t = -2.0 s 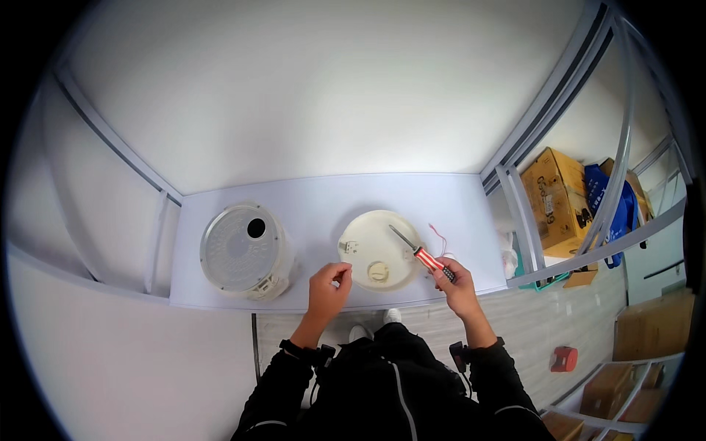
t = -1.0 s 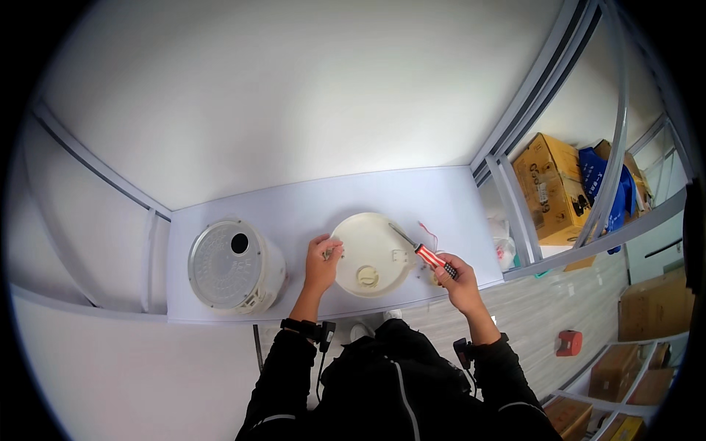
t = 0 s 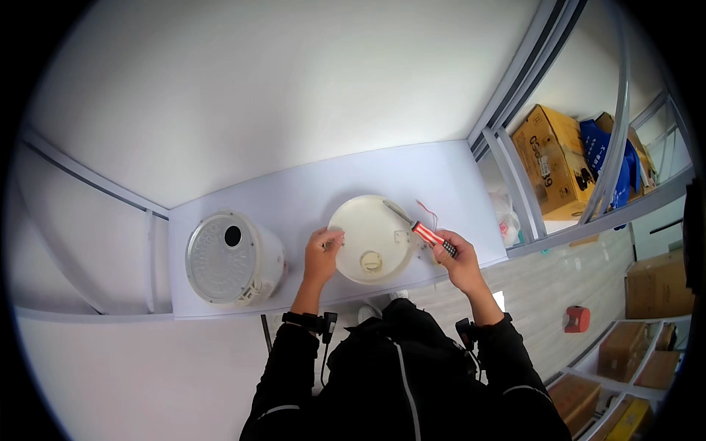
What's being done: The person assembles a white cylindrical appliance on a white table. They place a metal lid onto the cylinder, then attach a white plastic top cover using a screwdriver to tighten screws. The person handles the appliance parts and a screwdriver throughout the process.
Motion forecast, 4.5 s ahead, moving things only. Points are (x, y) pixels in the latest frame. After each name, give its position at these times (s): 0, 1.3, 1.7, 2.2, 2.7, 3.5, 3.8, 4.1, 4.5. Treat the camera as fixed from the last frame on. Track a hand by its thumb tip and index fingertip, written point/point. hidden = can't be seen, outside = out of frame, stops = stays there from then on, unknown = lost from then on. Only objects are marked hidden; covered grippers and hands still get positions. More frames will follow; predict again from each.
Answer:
red and white striped screwdriver: (424, 232) (448, 241) (443, 239) (438, 245) (437, 243) (430, 239) (430, 235) (428, 232) (424, 230)
left hand: (341, 237)/(341, 232) (393, 235)/(396, 231) (393, 236)/(395, 233) (394, 238)/(395, 232) stops
right hand: (434, 247)/(431, 238) (456, 257)/(456, 246) (451, 255)/(451, 244) (448, 259)/(453, 245) (448, 257)/(453, 243) (439, 249)/(443, 236) (439, 244)/(442, 229) (440, 240)/(436, 225) (430, 236)/(433, 217)

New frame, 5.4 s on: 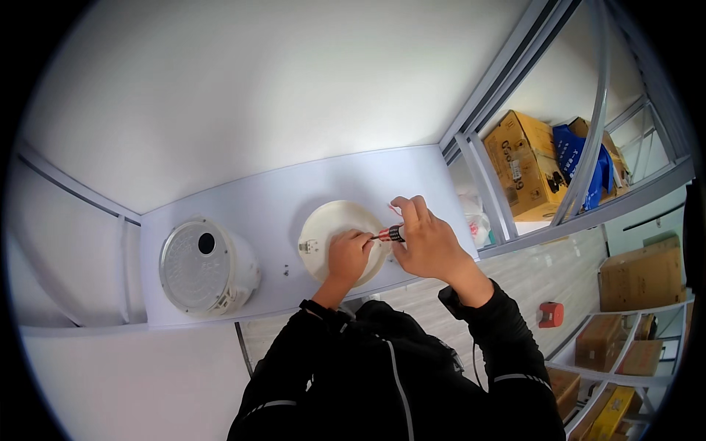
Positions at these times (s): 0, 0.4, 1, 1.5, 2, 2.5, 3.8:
right hand: (389, 230)/(398, 203) (388, 228)/(399, 204) (384, 234)/(389, 209) (385, 233)/(396, 210) (392, 236)/(404, 215) (400, 234)/(408, 215) (391, 241)/(403, 228)

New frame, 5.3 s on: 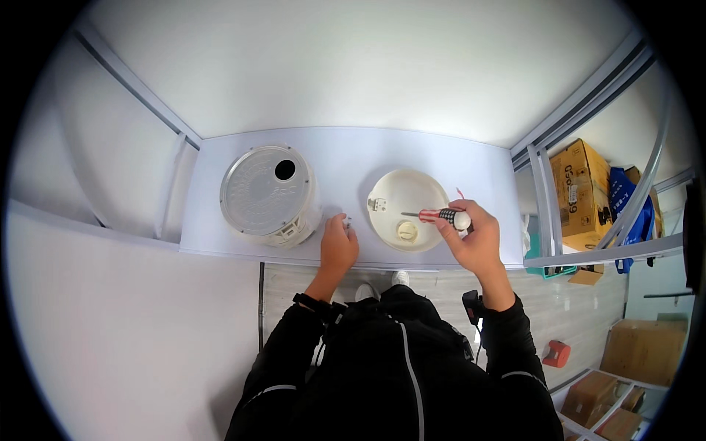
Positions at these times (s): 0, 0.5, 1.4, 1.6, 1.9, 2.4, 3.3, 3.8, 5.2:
red and white striped screwdriver: (437, 215) (440, 235) (443, 231) stops
left hand: (352, 228)/(344, 214) (352, 218)/(347, 217) (378, 207)/(380, 201) (378, 206)/(380, 200) (378, 207)/(380, 203) (380, 205)/(381, 203) (386, 208)/(386, 206) (384, 211)/(385, 205) (383, 214)/(385, 210)
right hand: (440, 221)/(452, 208) (443, 243)/(456, 226) (446, 240)/(457, 223) (445, 238)/(457, 221) (442, 238)/(454, 220) (446, 238)/(458, 220) (444, 238)/(454, 223) stops

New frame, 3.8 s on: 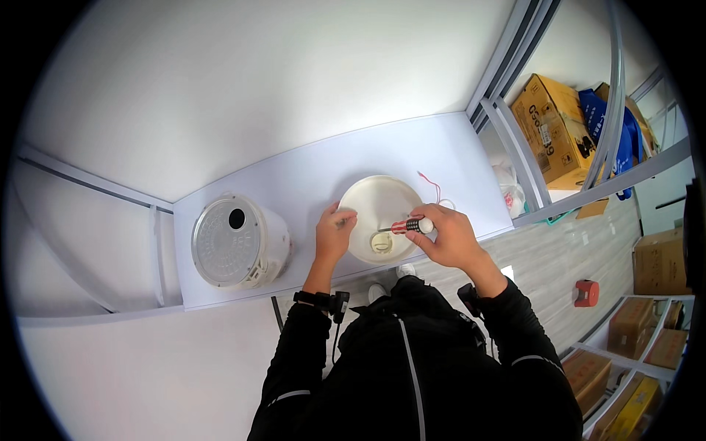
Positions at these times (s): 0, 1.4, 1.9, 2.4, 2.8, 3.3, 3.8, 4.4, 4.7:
red and white striped screwdriver: (405, 227) (404, 223) (382, 225) (376, 224) (363, 222) (358, 220) (366, 214) (361, 217) (359, 216)
left hand: (353, 218)/(352, 212) (351, 223)/(353, 217) (357, 224)/(357, 217) (359, 224)/(360, 216) (360, 223)/(361, 216) (360, 224)/(360, 216) (370, 233)/(361, 216) stops
right hand: (411, 234)/(415, 214) (409, 233)/(412, 211) (390, 239)/(392, 218) (385, 237)/(385, 215) (374, 231)/(364, 212) (357, 229)/(358, 197) (373, 217)/(370, 193) (361, 219)/(363, 194) (361, 220)/(353, 195)

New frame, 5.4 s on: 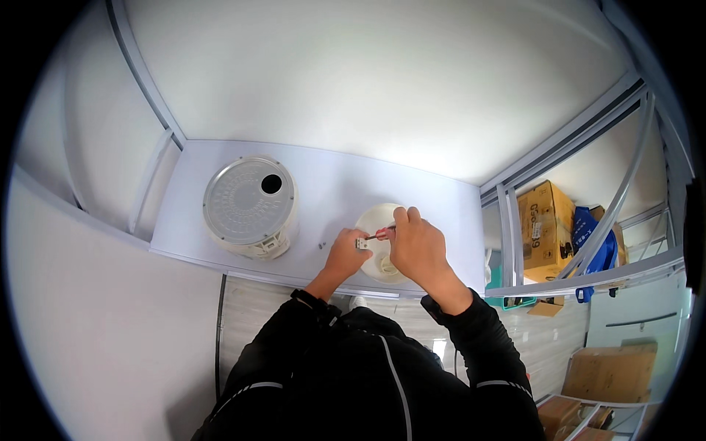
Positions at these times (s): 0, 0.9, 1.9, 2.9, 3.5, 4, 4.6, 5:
red and white striped screwdriver: (383, 234) (381, 233) (382, 235) (385, 237) (389, 239) (430, 239) (444, 254) (455, 259)
left hand: (368, 253)/(366, 237) (367, 254)/(366, 238) (368, 254)/(366, 238) (366, 254)/(365, 238) (362, 252)/(352, 234) (318, 256)/(311, 242) (327, 254)/(324, 241) (336, 258)/(338, 242)
right hand: (386, 233)/(397, 223) (384, 235)/(395, 222) (386, 235)/(394, 216) (378, 235)/(399, 238) (389, 239)/(404, 233) (432, 238)/(446, 235) (453, 252)/(460, 251) (464, 258)/(471, 260)

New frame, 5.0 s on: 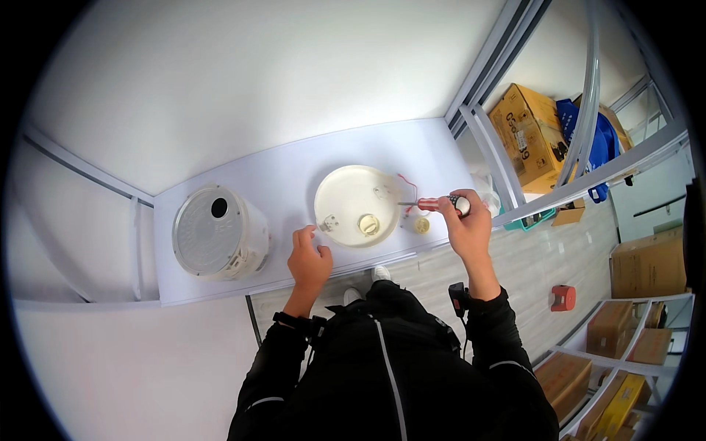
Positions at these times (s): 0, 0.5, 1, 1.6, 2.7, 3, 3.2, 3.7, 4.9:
red and white striped screwdriver: (434, 204) (428, 210) (417, 210) (423, 207) (428, 205) (434, 206) (433, 206) (434, 208) (412, 210)
left hand: (319, 246)/(315, 230) (330, 246)/(327, 230) (314, 246)/(299, 225) (304, 243)/(299, 238) (283, 215)/(287, 213) (294, 217)/(300, 216) (296, 218)/(300, 218) (300, 221)/(305, 220) (275, 260)/(279, 257)
right hand: (442, 199)/(452, 199) (431, 207)/(444, 204) (420, 207)/(434, 202) (432, 202)/(441, 200) (440, 202)/(448, 199) (446, 203)/(453, 200) (444, 203)/(452, 200) (446, 204)/(453, 201) (428, 202)/(430, 195)

